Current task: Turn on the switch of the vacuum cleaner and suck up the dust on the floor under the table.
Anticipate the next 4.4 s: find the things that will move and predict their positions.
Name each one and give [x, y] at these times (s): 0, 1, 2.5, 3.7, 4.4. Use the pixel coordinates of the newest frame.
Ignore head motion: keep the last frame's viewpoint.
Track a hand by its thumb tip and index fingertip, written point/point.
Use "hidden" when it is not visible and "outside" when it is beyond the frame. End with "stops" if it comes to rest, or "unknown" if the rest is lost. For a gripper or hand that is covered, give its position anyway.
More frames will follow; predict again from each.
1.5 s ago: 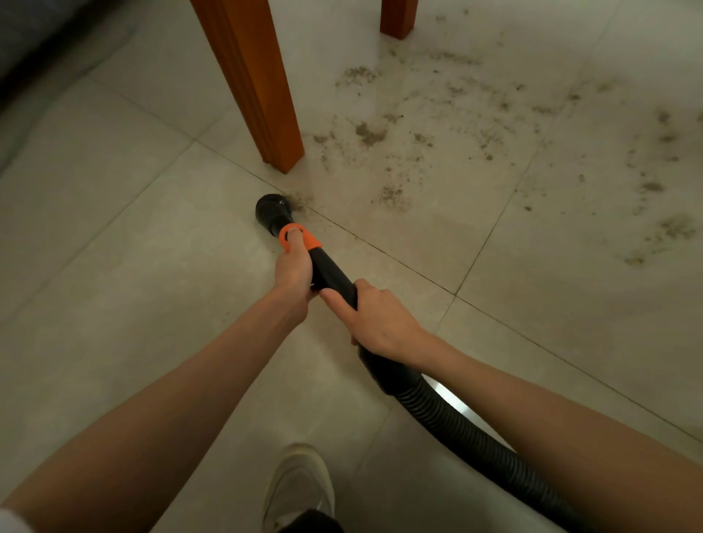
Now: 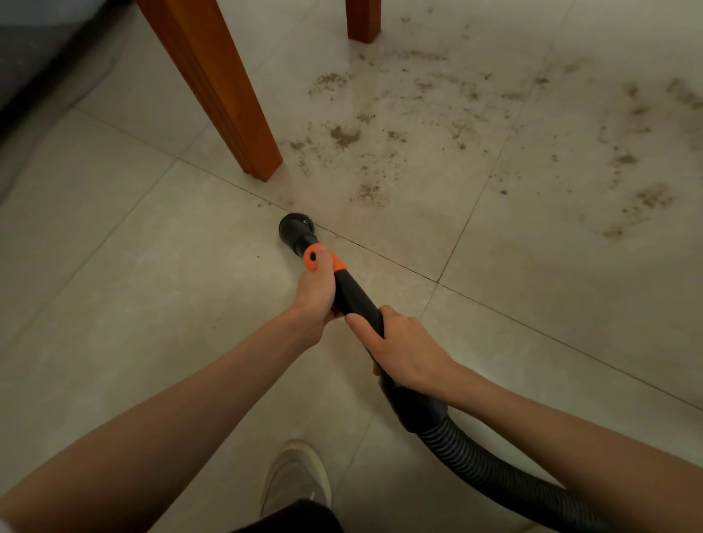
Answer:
black and orange vacuum wand with hose: [357, 300] [387, 309] [359, 260] [420, 281] [401, 250]
left hand: [324, 247]/[337, 272] [358, 258]/[375, 282] [334, 212]/[344, 236] [402, 227]/[409, 251] [381, 202]/[388, 227]
right hand: [345, 312]/[364, 327] [379, 320]/[398, 341] [347, 266]/[364, 288] [411, 289]/[422, 314] [391, 254]/[402, 285]

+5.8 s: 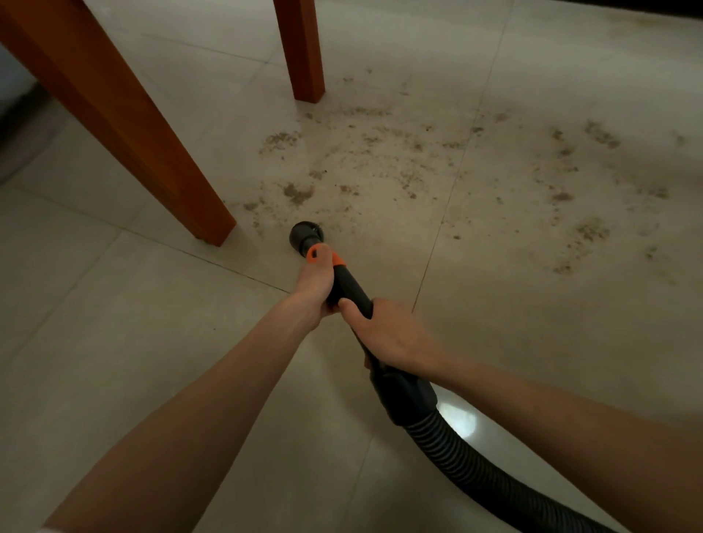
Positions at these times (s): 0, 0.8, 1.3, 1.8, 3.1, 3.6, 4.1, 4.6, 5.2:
black and orange vacuum wand with hose: [350, 290] [314, 272] [323, 275] [324, 254] [401, 276] [414, 263] [412, 272] [434, 261] [375, 248]
left hand: [327, 248]/[341, 268] [284, 231]/[295, 249] [286, 227]/[300, 245] [295, 209]/[307, 233] [379, 231]/[390, 257] [396, 217]/[402, 245] [390, 229]/[399, 255] [416, 217]/[421, 246] [352, 208]/[360, 235]
right hand: [337, 298]/[359, 329] [304, 281]/[323, 303] [322, 282]/[339, 303] [321, 261]/[336, 285] [393, 277]/[402, 306] [408, 262]/[411, 293] [406, 275]/[414, 305] [427, 262]/[435, 292] [368, 247]/[378, 278]

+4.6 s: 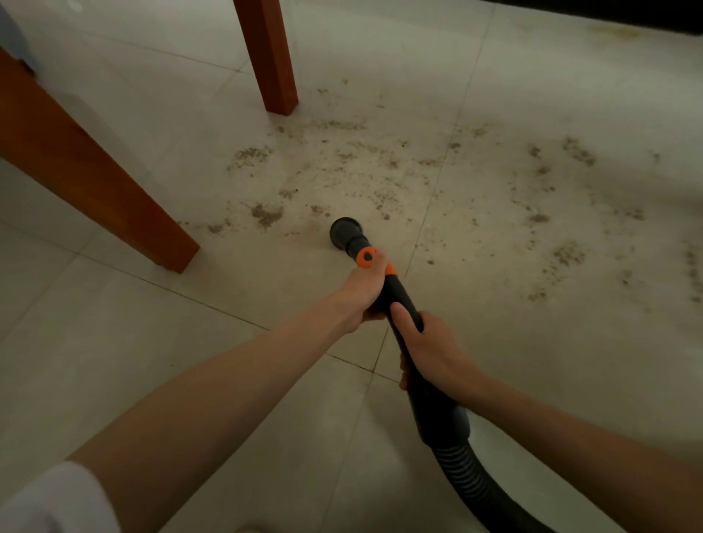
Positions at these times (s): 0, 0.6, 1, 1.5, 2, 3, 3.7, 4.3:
black and orange vacuum wand with hose: [400, 300] [339, 284] [305, 274] [282, 256] [256, 239] [290, 251] [257, 233] [254, 225]
left hand: [382, 250]/[390, 279] [316, 239]/[326, 266] [278, 236]/[293, 258] [253, 218]/[270, 242] [228, 206]/[244, 228] [262, 210]/[272, 236] [233, 210]/[249, 226] [225, 185]/[240, 204]
right hand: [390, 305]/[398, 337] [328, 288]/[339, 321] [292, 277]/[308, 312] [273, 256]/[286, 287] [244, 236]/[258, 269] [279, 238]/[289, 275] [246, 231]/[261, 259] [254, 236]/[267, 256]

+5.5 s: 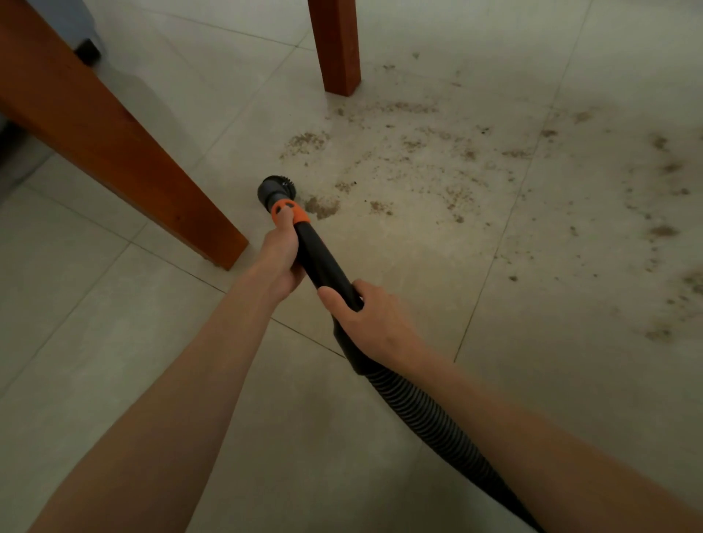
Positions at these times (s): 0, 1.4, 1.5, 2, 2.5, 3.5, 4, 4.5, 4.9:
black and orange vacuum wand with hose: [323, 267] [337, 272] [334, 275] [351, 305] [363, 281] [401, 307] [416, 299] [386, 265] [367, 245]
left hand: [291, 206]/[311, 230] [317, 216]/[331, 240] [315, 217]/[332, 244] [328, 242]/[343, 269] [345, 218]/[355, 241] [388, 242]/[396, 270] [406, 231]/[412, 260] [369, 207]/[379, 233] [344, 187]/[352, 212]
right hand: [319, 285]/[338, 304] [325, 284]/[337, 314] [325, 288]/[336, 319] [341, 324]/[351, 357] [351, 294]/[361, 329] [389, 325]/[391, 359] [405, 314]/[406, 352] [378, 280]/[384, 317] [358, 252]/[369, 289]

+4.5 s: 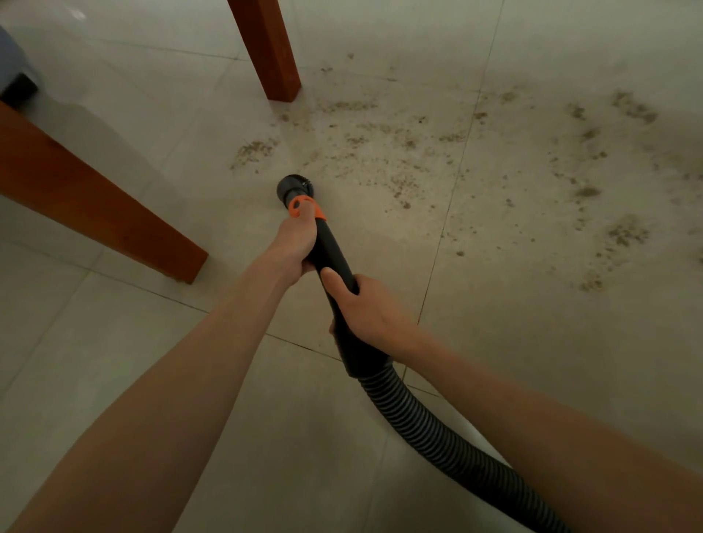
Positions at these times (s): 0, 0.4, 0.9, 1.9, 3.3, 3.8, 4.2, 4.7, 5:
black and orange vacuum wand with hose: [331, 255] [313, 239] [342, 265] [393, 294] [504, 358] [491, 316] [552, 339] [688, 396] [691, 375]
left hand: [310, 203]/[324, 227] [286, 188]/[298, 210] [322, 207]/[332, 233] [386, 248]/[393, 273] [502, 301]/[507, 334] [486, 265]/[492, 295] [538, 286]/[545, 311] [651, 326]/[662, 362] [656, 310]/[658, 336]
right hand: [321, 269]/[332, 303] [301, 246]/[317, 280] [330, 279]/[337, 303] [386, 296]/[380, 339] [503, 363]/[478, 401] [491, 318]/[482, 358] [538, 341]/[544, 380] [684, 404]/[691, 459] [700, 383]/[698, 433]

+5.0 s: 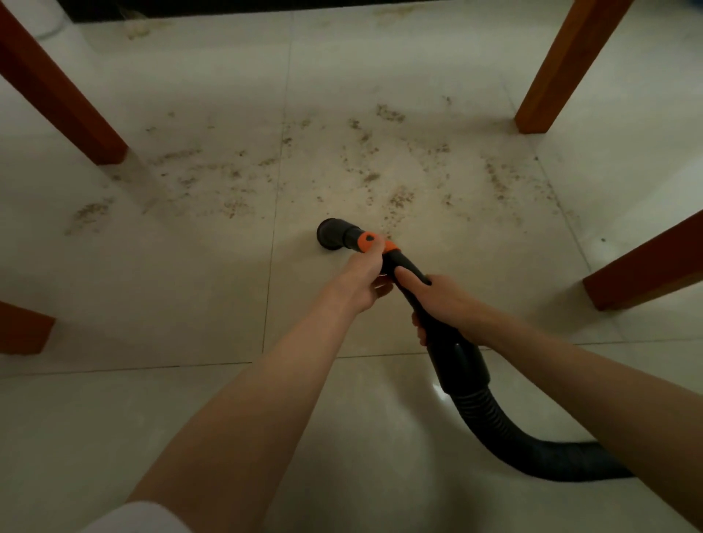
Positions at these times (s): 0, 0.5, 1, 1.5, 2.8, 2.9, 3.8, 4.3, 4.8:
black and orange vacuum wand with hose: [403, 268] [451, 271] [482, 269] [481, 278] [470, 251] [481, 253] [535, 266] [560, 272] [586, 281]
left hand: [381, 236]/[394, 254] [430, 238]/[439, 260] [473, 244]/[471, 258] [471, 251]/[473, 267] [461, 223]/[459, 243] [472, 225]/[470, 244] [525, 238]/[530, 255] [553, 243]/[553, 260] [586, 250]/[580, 268]
right hand: [392, 268]/[408, 301] [441, 269]/[451, 304] [471, 263]/[475, 300] [471, 273]/[480, 311] [464, 246]/[469, 282] [474, 247]/[478, 283] [527, 259]/[524, 293] [550, 264]/[539, 299] [574, 271]/[564, 304]

